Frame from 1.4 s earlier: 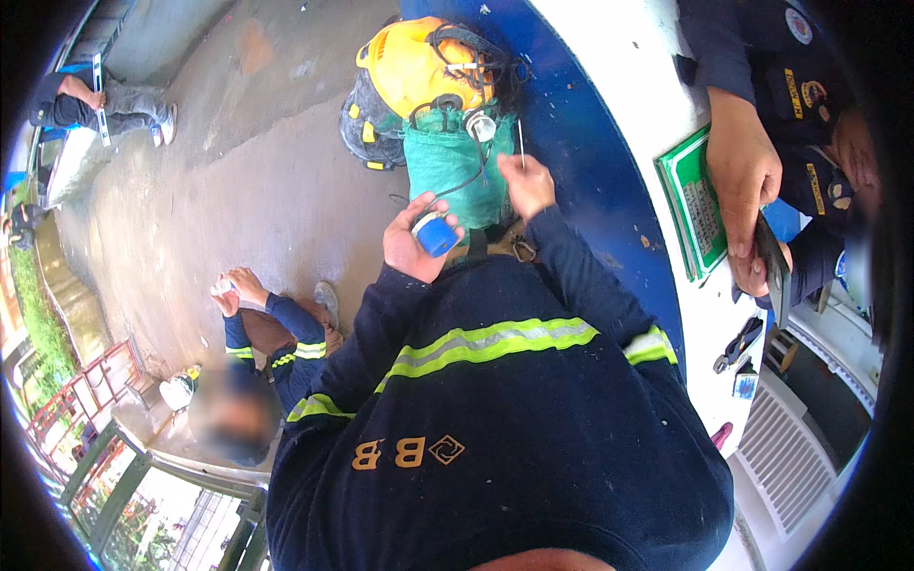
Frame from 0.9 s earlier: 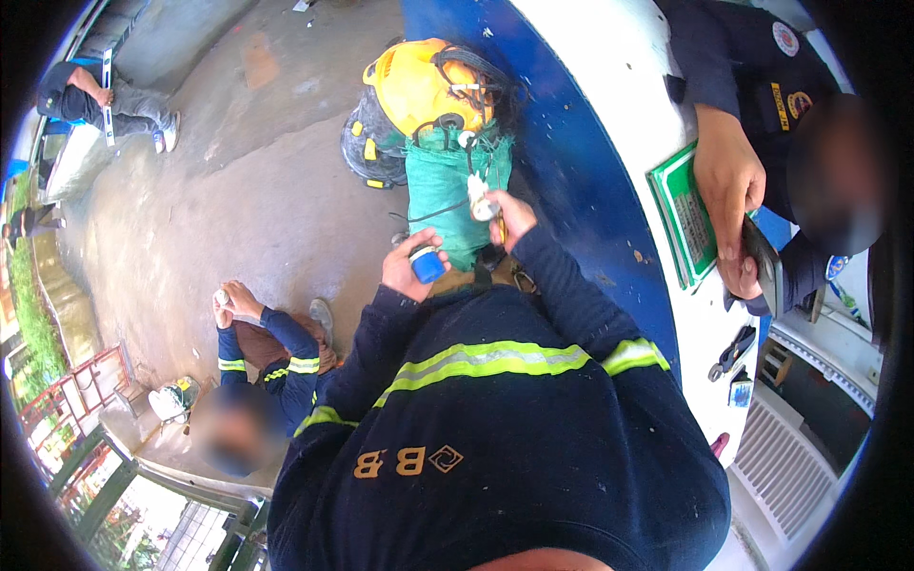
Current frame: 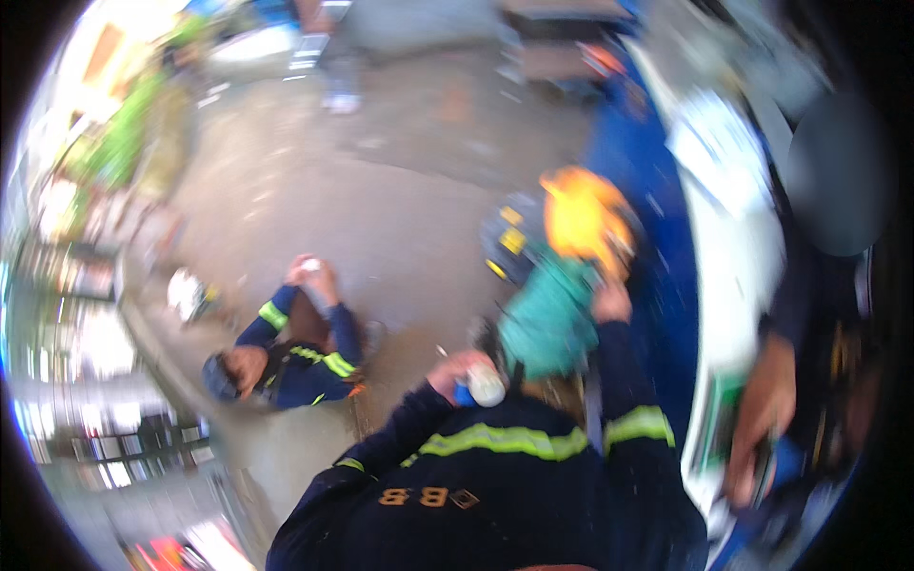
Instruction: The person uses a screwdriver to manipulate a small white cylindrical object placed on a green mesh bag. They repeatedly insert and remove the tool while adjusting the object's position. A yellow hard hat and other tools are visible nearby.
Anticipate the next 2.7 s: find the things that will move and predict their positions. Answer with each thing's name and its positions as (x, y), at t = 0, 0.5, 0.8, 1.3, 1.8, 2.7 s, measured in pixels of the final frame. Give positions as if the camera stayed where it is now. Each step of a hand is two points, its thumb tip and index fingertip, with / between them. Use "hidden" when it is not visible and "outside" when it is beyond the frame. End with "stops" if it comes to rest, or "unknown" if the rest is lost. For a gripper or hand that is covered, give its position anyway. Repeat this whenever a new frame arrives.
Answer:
small white cylindrical part: (486, 385) (463, 375) (445, 365) (430, 386) (411, 458) (365, 459)
blue and white cylindrical plug: (464, 393) (454, 392) (434, 381) (416, 394) (403, 467) (363, 462)
left hand: (468, 367)/(488, 364) (452, 362)/(470, 359) (436, 352)/(453, 351) (416, 373)/(434, 372) (395, 443)/(409, 441) (358, 441)/(367, 437)
right hand: (600, 285)/(602, 282) (613, 277)/(614, 280) (620, 288)/(624, 285) (609, 285)/(607, 290) (602, 303)/(605, 300) (522, 400)/(521, 405)

